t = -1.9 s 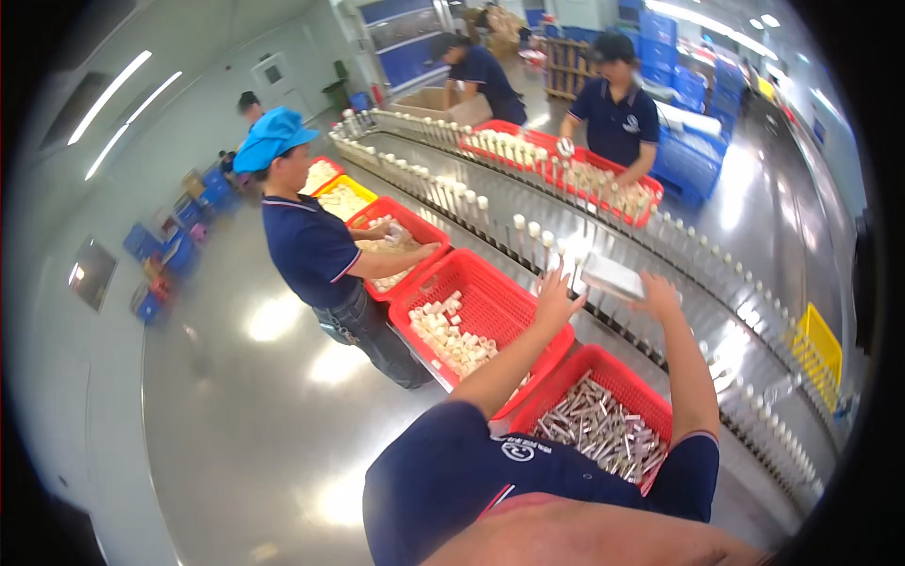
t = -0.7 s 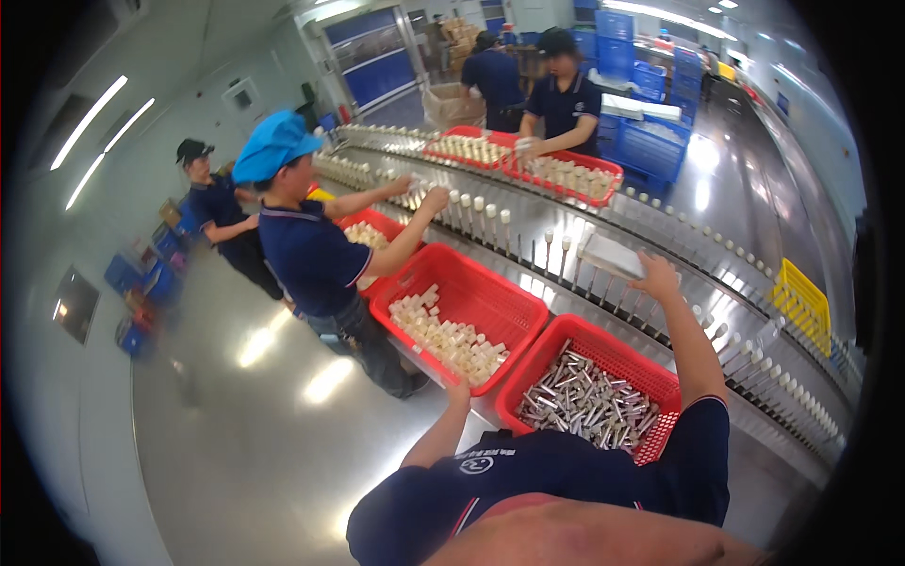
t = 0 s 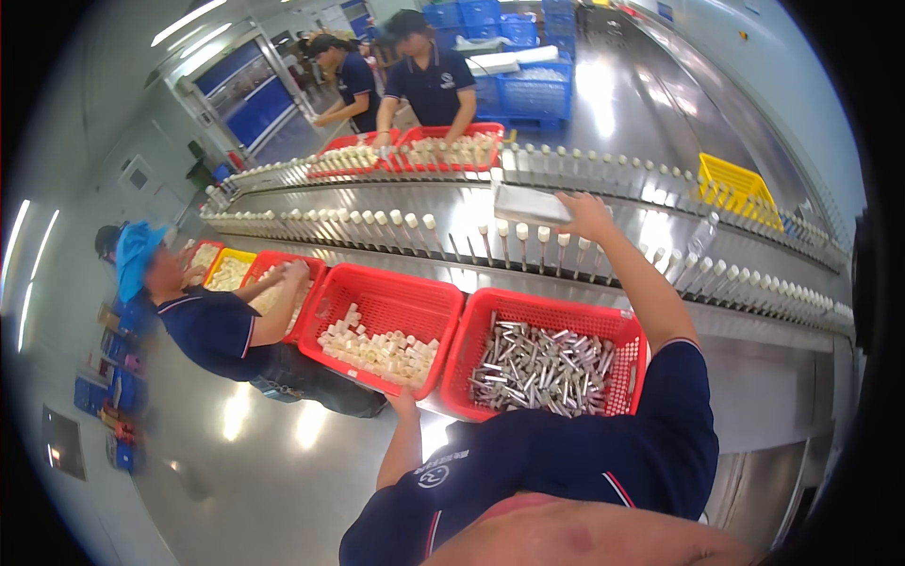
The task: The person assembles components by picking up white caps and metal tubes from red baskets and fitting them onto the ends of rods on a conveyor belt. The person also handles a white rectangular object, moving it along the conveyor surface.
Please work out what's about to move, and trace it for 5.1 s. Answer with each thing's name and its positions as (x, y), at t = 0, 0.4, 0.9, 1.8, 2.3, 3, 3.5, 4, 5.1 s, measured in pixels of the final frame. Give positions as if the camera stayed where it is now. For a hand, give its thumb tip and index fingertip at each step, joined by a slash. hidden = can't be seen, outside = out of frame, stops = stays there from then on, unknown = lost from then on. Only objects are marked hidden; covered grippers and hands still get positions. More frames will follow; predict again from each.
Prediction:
white rectangular block: (532, 205) (534, 215) (528, 227) (524, 228) (525, 235) (537, 229) (542, 229) (550, 243) (568, 227)
red basket of metal tubes: (546, 361) (546, 361) (546, 361) (546, 361) (546, 361) (546, 361) (546, 361) (546, 361) (541, 383)
left hand: (406, 384)/(384, 375) (402, 391)/(381, 381) (396, 398)/(376, 387) (396, 397)/(375, 389) (397, 395)/(377, 392) (400, 396)/(379, 390) (401, 397)/(381, 393) (431, 463)/(431, 464) (459, 434)/(464, 423)
right hand: (559, 234)/(559, 194) (561, 242)/(563, 204) (552, 257)/(554, 217) (551, 255)/(551, 215) (554, 260)/(551, 223) (565, 254)/(562, 219) (572, 257)/(569, 220) (580, 265)/(577, 230) (596, 254)/(593, 221)

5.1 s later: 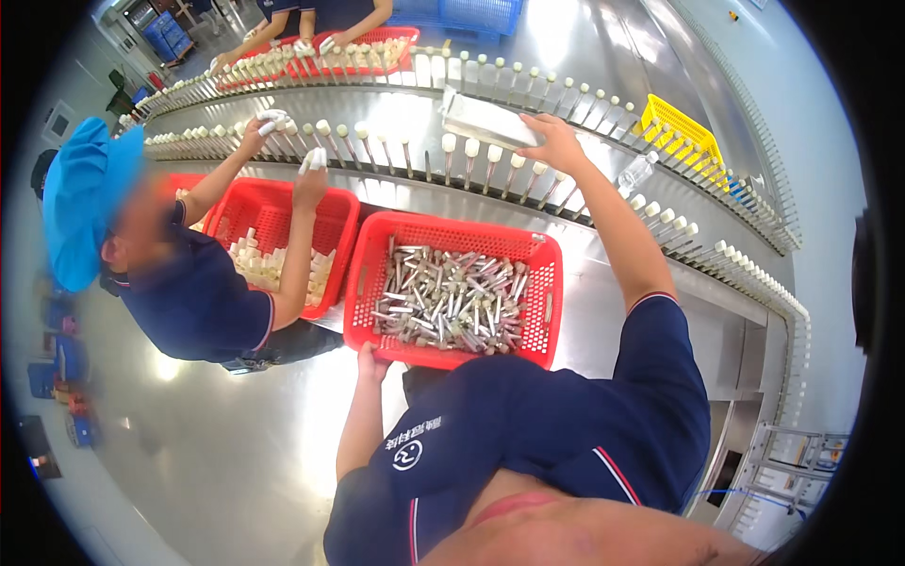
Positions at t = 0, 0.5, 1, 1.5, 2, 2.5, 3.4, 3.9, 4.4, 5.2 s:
white rectangular block: (489, 122) (466, 119) (505, 136) (532, 149) (548, 149) (537, 129) (448, 121) (481, 121) (526, 152) (567, 165)
red basket of metal tubes: (454, 293) (468, 294) (538, 302) (544, 304) (544, 306) (541, 306) (524, 302) stops
metal tube with greenish tip: hidden hidden hidden hidden hidden hidden (389, 319) (392, 317) (440, 144) (461, 167)
left hand: (374, 344)/(380, 330) (380, 333)/(379, 324) (452, 347)/(449, 342) (452, 345)/(451, 343) (450, 345)/(450, 343) (460, 351)/(460, 345) (454, 352)/(452, 350) (402, 316)/(395, 318) (455, 140)/(448, 144) (478, 163)/(477, 164)
right hand: (521, 154)/(521, 117) (499, 149)/(496, 112) (534, 165)/(529, 127) (563, 176)/(561, 139) (579, 178)/(577, 142) (568, 164)/(567, 126) (482, 147)/(475, 109) (512, 156)/(509, 118) (555, 181)/(554, 147) (595, 199)/(597, 162)

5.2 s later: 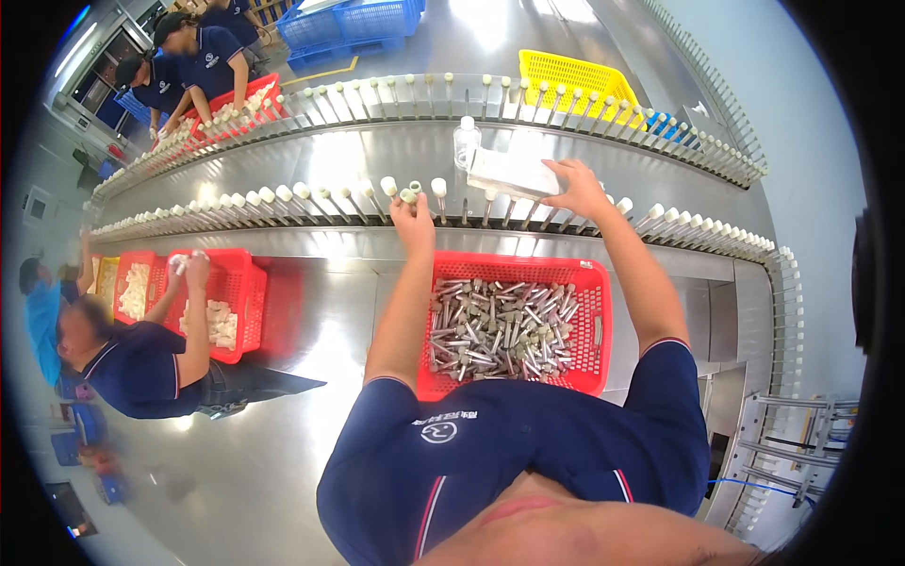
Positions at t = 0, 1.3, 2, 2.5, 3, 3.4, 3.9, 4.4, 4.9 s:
white rectangular block: (513, 174) (530, 179) (535, 183) (523, 170) (504, 165) (489, 162) (485, 170) (494, 162) (464, 157)
metal tube with greenish tip: hidden (449, 204) (466, 335) hidden hidden hidden hidden hidden hidden
left hand: (423, 193)/(423, 194) (461, 211)/(459, 209) (462, 347)/(459, 336) (428, 354)/(424, 344) (431, 356)/(427, 345) (433, 358)/(429, 347) (441, 362)/(430, 347) (445, 362)/(430, 348) (422, 343)/(418, 333)
right hand: (550, 204)/(546, 164) (564, 206)/(558, 169) (545, 209)/(546, 163) (529, 200)/(532, 155) (515, 196)/(518, 151) (498, 191)/(502, 148) (497, 196)/(499, 153) (499, 188)/(503, 147) (473, 183)/(478, 142)

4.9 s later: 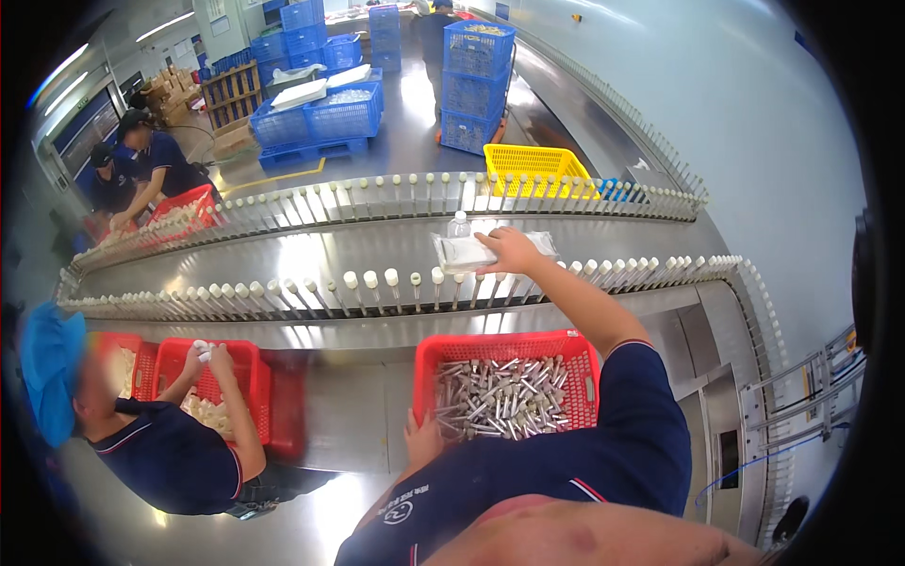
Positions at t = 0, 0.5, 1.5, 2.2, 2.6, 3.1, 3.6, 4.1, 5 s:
white rectangular block: (470, 252) (435, 260) (402, 254) (379, 255) (345, 265) (337, 254) (320, 255) (315, 263) (331, 262)
left hand: (441, 430)/(435, 421) (394, 427)/(391, 419) (349, 422)/(349, 425) (305, 419)/(303, 417) (300, 407)/(291, 400) (298, 402)/(289, 399) (301, 400)/(292, 398) (306, 401)/(297, 400) (310, 403)/(300, 401)
right hand: (481, 275)/(480, 238) (446, 282)/(446, 243) (411, 277)/(410, 238) (389, 273)/(389, 235) (358, 281)/(358, 243) (347, 276)/(346, 238) (332, 276)/(328, 238) (327, 280)/(321, 244) (342, 276)/(340, 242)

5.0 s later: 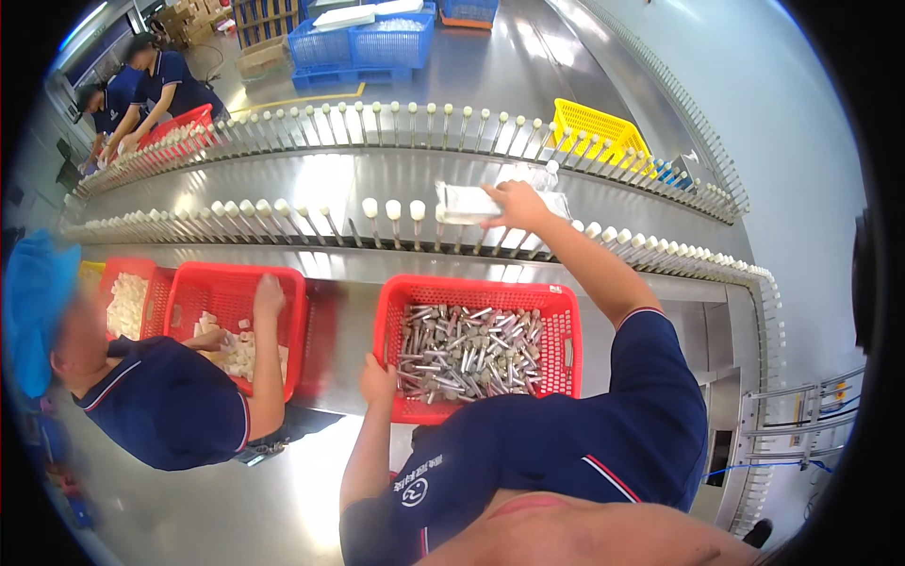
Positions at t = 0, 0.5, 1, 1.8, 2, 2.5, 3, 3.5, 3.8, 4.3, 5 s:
white rectangular block: (471, 204) (475, 194) (464, 200) (447, 199) (437, 209) (437, 200) (450, 203) (485, 205) (514, 200) (490, 194) (477, 202)
metal tube with greenish tip: hidden hidden hidden hidden hidden hidden hidden (441, 226) (463, 225) (448, 347) hidden
left hand: (390, 364)/(375, 362) (390, 364)/(375, 361) (388, 363)/(373, 361) (389, 363)/(375, 359) (384, 367)/(370, 364) (384, 370)/(370, 366) (383, 367)/(366, 361) (419, 315)/(405, 300) (473, 228)/(463, 218) (453, 364)/(449, 363) (394, 369)/(378, 343)
right hand: (486, 224)/(486, 183) (484, 224)/(487, 181) (477, 223)/(476, 183) (461, 223)/(459, 181) (453, 229)/(448, 188) (456, 227)/(455, 186) (465, 227)/(463, 185) (495, 230)/(498, 191) (525, 228)/(528, 187) (503, 221)/(504, 179) (491, 224)/(490, 184)

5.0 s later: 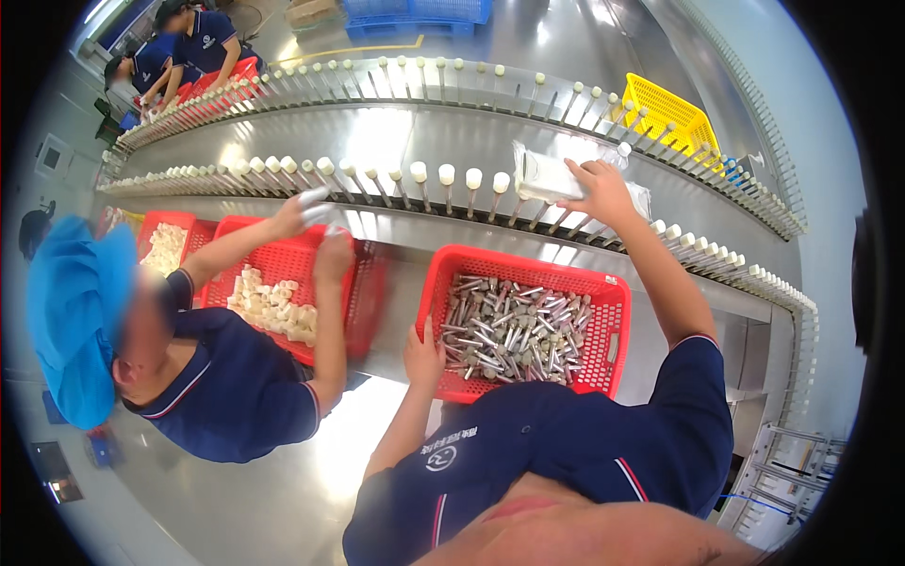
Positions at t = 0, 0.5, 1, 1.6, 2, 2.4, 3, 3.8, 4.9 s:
white rectangular block: (550, 177) (541, 173) (534, 184) (540, 175) (525, 179) (552, 174) (550, 184) (541, 167) (525, 176)
right hand: (563, 204)/(566, 159) (553, 205)/(556, 160) (551, 210)/(550, 166) (551, 207)/(554, 162) (538, 207)/(542, 163) (562, 204)/(567, 160) (562, 209)/(565, 166) (553, 197)/(556, 154) (541, 200)/(543, 159)

